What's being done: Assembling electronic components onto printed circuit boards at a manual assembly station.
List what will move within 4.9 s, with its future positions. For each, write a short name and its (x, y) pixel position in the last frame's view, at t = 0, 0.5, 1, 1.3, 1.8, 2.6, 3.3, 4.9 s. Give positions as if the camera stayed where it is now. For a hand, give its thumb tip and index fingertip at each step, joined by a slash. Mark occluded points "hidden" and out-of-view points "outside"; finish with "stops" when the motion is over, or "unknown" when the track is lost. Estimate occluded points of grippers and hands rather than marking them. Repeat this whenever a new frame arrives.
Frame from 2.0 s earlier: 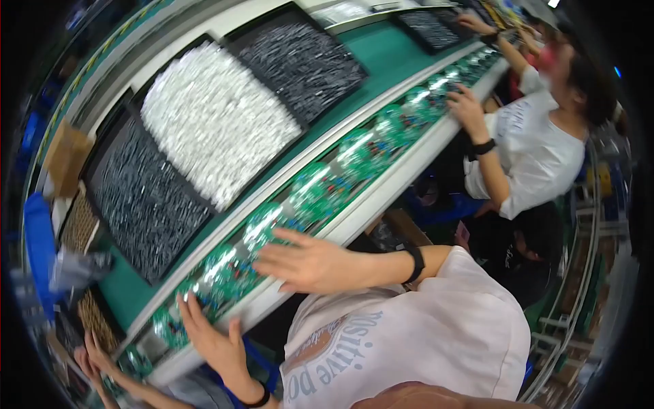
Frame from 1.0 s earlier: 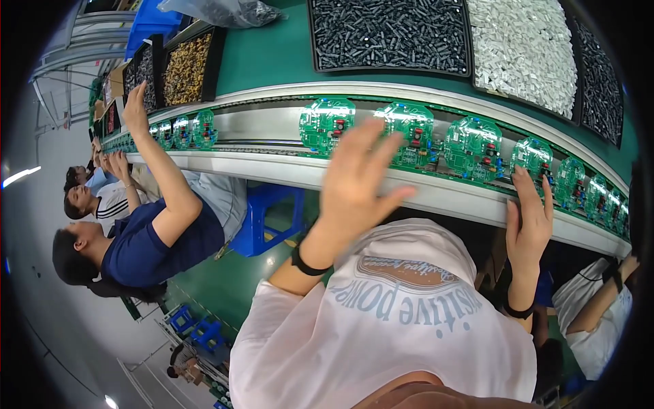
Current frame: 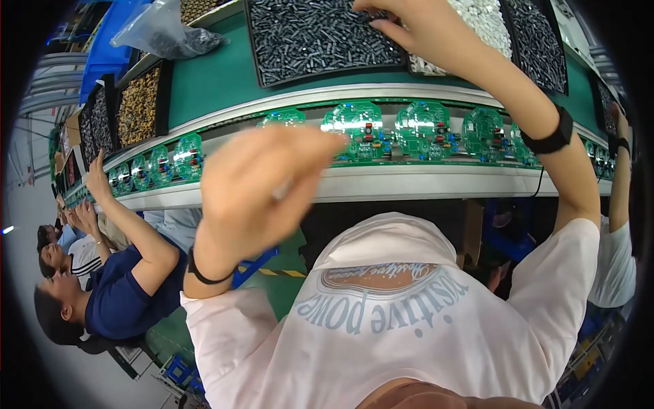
black cylindrical capacitor: hidden outside (347, 28) (348, 87) (362, 99) (362, 105) (364, 107) hidden
black cylindrical capacitor: hidden hidden hidden hidden (259, 63) (271, 96) (278, 99) hidden
left hand: (317, 157)/(334, 140) (293, 17)/outside outside outside (251, 72)/(257, 58) (261, 102)/(267, 93) (260, 102)/(275, 95) (284, 112)/(285, 107)
right hand: (376, 25)/(365, 10) (357, 0)/outside (365, 33)/(359, 22) (354, 83)/(343, 84) (368, 98)/(361, 96) (370, 106)/(367, 101) (372, 105)/(369, 101) unknown

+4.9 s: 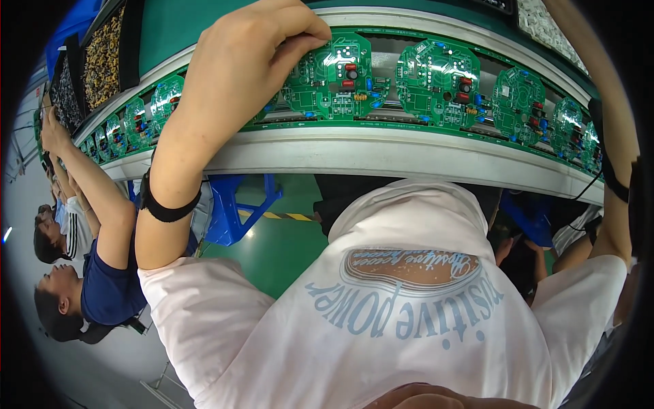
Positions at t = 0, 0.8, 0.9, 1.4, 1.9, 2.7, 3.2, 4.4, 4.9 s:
small black capacitor: hidden (504, 123) (502, 122) (492, 122) (450, 121) (447, 120) hidden hidden hidden
small black capacitor: hidden hidden hidden hidden hidden (321, 102) (336, 113) hidden hidden
left hand: (336, 33)/(341, 24) (318, 39)/(323, 29) (315, 40)/(319, 30) outside outside (305, 112)/(317, 87) (321, 123)/(333, 102) (323, 117)/(325, 112) (322, 115)/(327, 107)

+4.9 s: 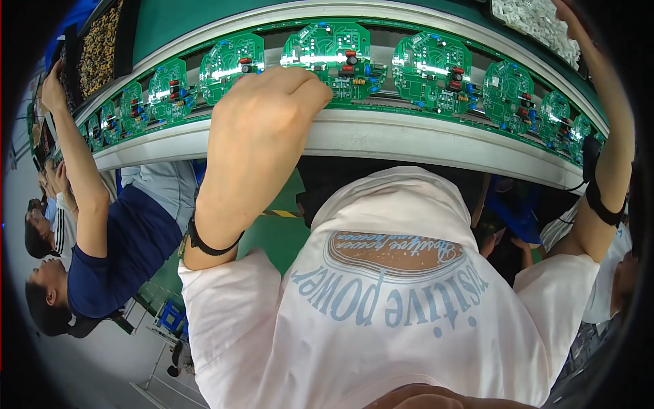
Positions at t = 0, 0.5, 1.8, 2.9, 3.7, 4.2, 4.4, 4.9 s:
white plastic connector: hidden hidden hidden (486, 74) (433, 65) (425, 60) stops
white plastic connector: hidden hidden hidden (303, 39) (290, 55) (300, 45) (308, 47) (307, 48)

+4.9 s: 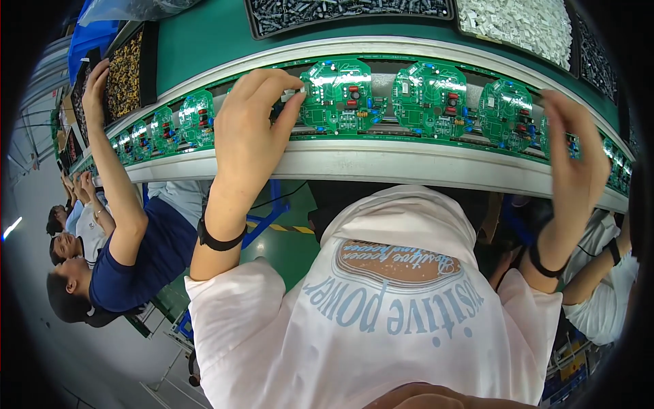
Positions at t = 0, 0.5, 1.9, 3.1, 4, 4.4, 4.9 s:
slim black capacitor: hidden hidden (466, 136) (347, 104) (348, 106) (346, 105) (348, 99)
slim black capacitor: hidden hidden hidden (496, 99) (468, 103) (468, 104) hidden
left hand: (299, 96)/(297, 87) (299, 96)/(296, 87) (457, 145)/(490, 115) (347, 112)/(355, 93) (343, 113)/(347, 95) (337, 110)/(343, 94) (336, 103)/(348, 87)

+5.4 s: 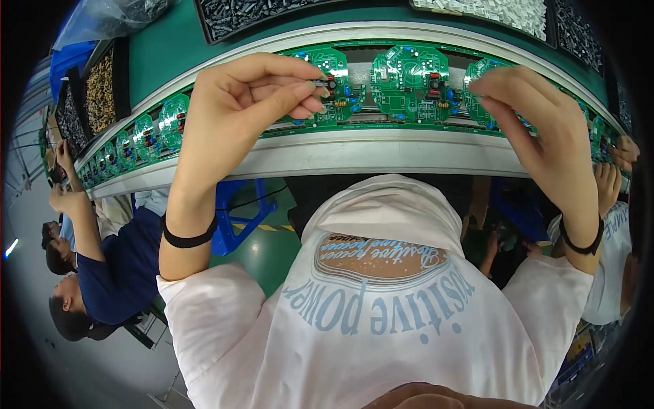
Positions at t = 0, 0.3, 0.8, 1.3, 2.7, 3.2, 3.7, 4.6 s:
slim black capacitor: (319, 83) (324, 82) (337, 80) (341, 76) (347, 77) hidden hidden hidden
left hand: (300, 87)/(315, 70) (311, 85)/(320, 76) (326, 78)/(328, 68) (331, 77)/(334, 70) (338, 74)/(340, 68) (334, 74)/(341, 67) (333, 78)/(338, 71) outside
right hand: (492, 104)/(481, 90) (498, 139)/(495, 126) (498, 127)/(501, 117) (500, 128)/(503, 117) (505, 126)/(503, 110) (505, 125)/(503, 108) (505, 125)/(504, 108) (512, 124)/(508, 108)

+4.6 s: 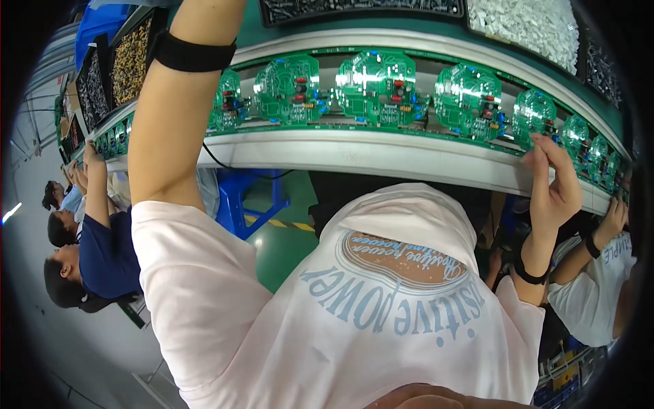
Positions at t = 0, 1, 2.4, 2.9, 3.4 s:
black cylindrical capacitor: hidden (295, 14) (245, 57) stops
left hand: outside (272, 13)/(302, 6) (235, 65)/(241, 52) (229, 68)/(235, 50) (231, 68)/(237, 58)
right hand: (539, 149)/(537, 134) outside (344, 50)/(346, 47) (306, 50)/(308, 42) (332, 53)/(327, 47)

